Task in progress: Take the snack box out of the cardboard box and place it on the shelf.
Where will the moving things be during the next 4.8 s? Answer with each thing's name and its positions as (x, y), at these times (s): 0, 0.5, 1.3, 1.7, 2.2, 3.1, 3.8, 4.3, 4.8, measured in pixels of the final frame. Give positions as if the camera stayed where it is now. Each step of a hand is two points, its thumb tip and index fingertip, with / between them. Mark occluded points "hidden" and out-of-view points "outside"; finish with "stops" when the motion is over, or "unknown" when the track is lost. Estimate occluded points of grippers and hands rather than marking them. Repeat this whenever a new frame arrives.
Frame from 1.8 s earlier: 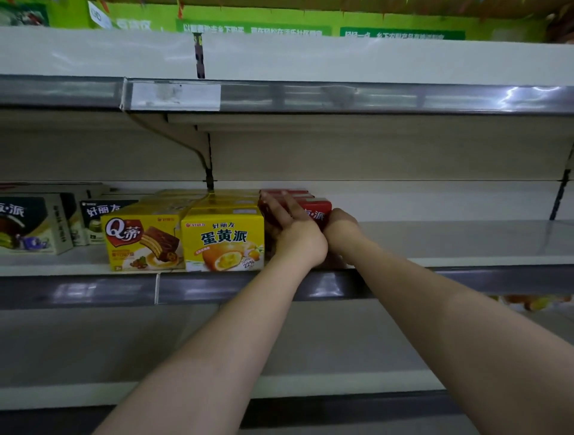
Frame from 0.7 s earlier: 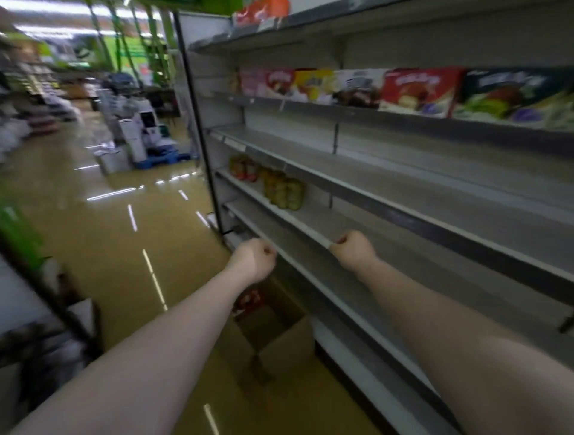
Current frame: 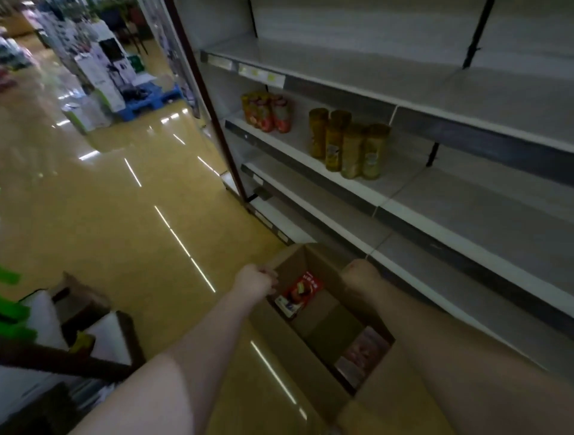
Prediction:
red Choco Pie box: (299, 294) (299, 294) (299, 294) (300, 296) (312, 310) (301, 309) (292, 267) (252, 158) (127, 11)
pink strawberry pie box: (362, 357) (362, 357) (362, 357) (362, 357) (362, 357) (316, 324) (326, 301) (314, 204) (187, 24)
left hand: (270, 280)/(276, 279) (273, 237)/(275, 236) (303, 288)/(303, 290) (305, 289)/(301, 292) (315, 304)/(313, 299) (304, 305)/(299, 297) (299, 264)/(296, 262) (261, 161)/(258, 152) (170, 12)/(178, 6)
right hand: (346, 274)/(346, 282) (314, 258)/(310, 262) (297, 295)/(302, 300) (298, 296)/(300, 300) (337, 311)/(343, 323) (316, 322)/(319, 326) (321, 295)/(330, 308) (300, 202)/(324, 211) (188, 10)/(211, 36)

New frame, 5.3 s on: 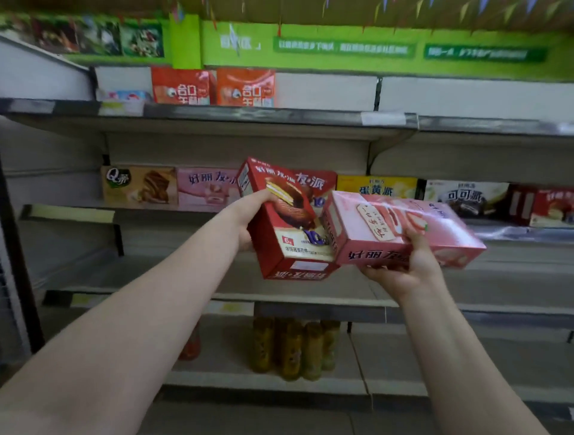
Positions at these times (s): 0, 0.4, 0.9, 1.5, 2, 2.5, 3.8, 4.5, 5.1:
red Choco Pie box: (289, 222) (305, 206) (302, 213) (338, 214) stops
pink strawberry pie box: (402, 230) (373, 193) (343, 192) (230, 188) (159, 207) (153, 225) (208, 189) stops
left hand: (283, 202)/(283, 212) (302, 182)/(302, 191) (293, 203)/(301, 199) (192, 178)/(203, 181) (113, 223)/(112, 185) (82, 209)/(111, 212) (183, 190)/(178, 176) (192, 191)/(182, 170) (252, 203)/(259, 202)
right hand: (400, 216)/(381, 226) (377, 182)/(363, 193) (345, 183)/(335, 190) (225, 186)/(232, 197) (245, 196)/(203, 211) (211, 229)/(206, 227) (217, 175)/(237, 182) (240, 159)/(267, 183) (248, 194)/(246, 195)

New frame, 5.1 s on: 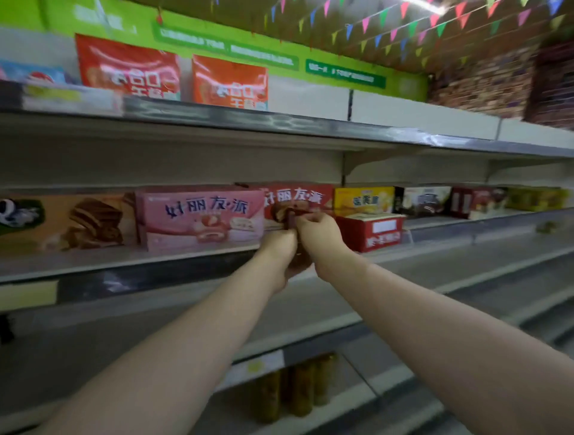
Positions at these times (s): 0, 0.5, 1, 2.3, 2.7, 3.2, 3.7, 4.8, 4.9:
red Choco Pie box: (359, 230) (340, 228) (360, 261) (428, 282) (344, 199) (304, 218) (295, 215) (285, 214) (285, 214)
left hand: (300, 233)/(311, 231) (366, 207)/(369, 239) (426, 311)/(416, 297) (446, 305)/(414, 241) (330, 199)/(320, 185) (274, 216)/(263, 206) (281, 223)/(273, 222) (505, 224)/(496, 229) (513, 226)/(503, 230)
right hand: (294, 222)/(290, 224) (389, 254)/(386, 260) (430, 293)/(418, 293) (513, 264)/(486, 273) (410, 180)/(392, 189) (347, 205)/(343, 197) (335, 211)/(335, 195) (513, 218)/(504, 218) (517, 216)/(512, 217)

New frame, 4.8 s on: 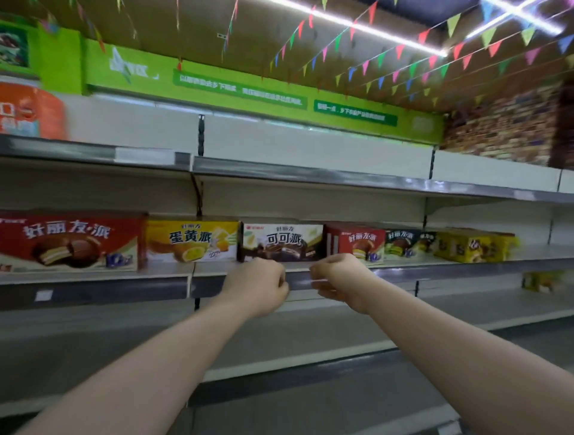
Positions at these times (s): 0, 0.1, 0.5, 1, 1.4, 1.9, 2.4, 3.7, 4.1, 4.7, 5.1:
white and brown cocoa pie box: (283, 243) (283, 243) (283, 243) (283, 243) (284, 243) (283, 244) (283, 244) (277, 241) (280, 240) (268, 247) (267, 248)
left hand: (288, 279)/(282, 284) (302, 281)/(296, 286) (291, 255)/(292, 255) (302, 241)/(297, 213) (294, 245)/(285, 221) (291, 244)/(284, 216) (291, 244)/(283, 215) (288, 246)/(281, 214) (303, 221)/(283, 218) (303, 211)/(290, 215) (298, 210)/(285, 216)
right hand: (313, 271)/(310, 270) (331, 268)/(328, 269) (327, 250)/(321, 250) (312, 215)/(314, 219) (297, 215)/(298, 220) (291, 219)/(297, 227) (290, 218)/(294, 226) (306, 223)/(308, 223) unknown

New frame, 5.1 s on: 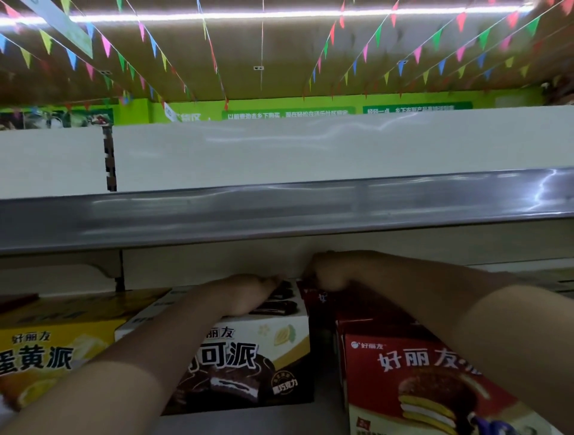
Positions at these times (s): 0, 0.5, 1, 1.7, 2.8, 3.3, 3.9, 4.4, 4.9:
red Choco Pie box: (13, 300) (13, 300) (13, 300) (13, 300) outside outside outside outside outside
white and brown cocoa pie box: (215, 363) (218, 364) (227, 361) (220, 356) stops
left hand: (285, 271)/(272, 278) (283, 274)/(280, 279) (231, 284)/(213, 313) (24, 349)/(35, 327) outside outside outside outside outside
right hand: (316, 286)/(316, 284) (292, 285)/(292, 283) (242, 296)/(246, 300) (136, 312)/(163, 312) outside outside outside outside outside

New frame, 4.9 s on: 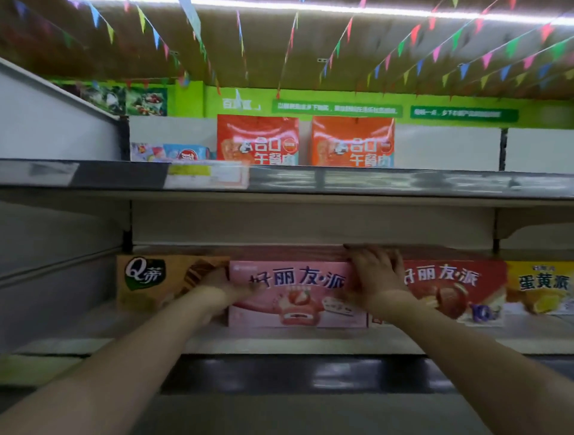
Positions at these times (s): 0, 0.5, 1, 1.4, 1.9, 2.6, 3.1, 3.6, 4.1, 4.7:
left hand: (263, 284)/(246, 275) (259, 287)/(254, 270) (256, 294)/(258, 286) (259, 295)/(254, 282) (301, 288)/(276, 234) outside outside outside outside outside
right hand: (330, 289)/(341, 248) (320, 299)/(337, 249) (330, 291)/(349, 240) (338, 294)/(357, 242) (376, 291)/(396, 244) unknown

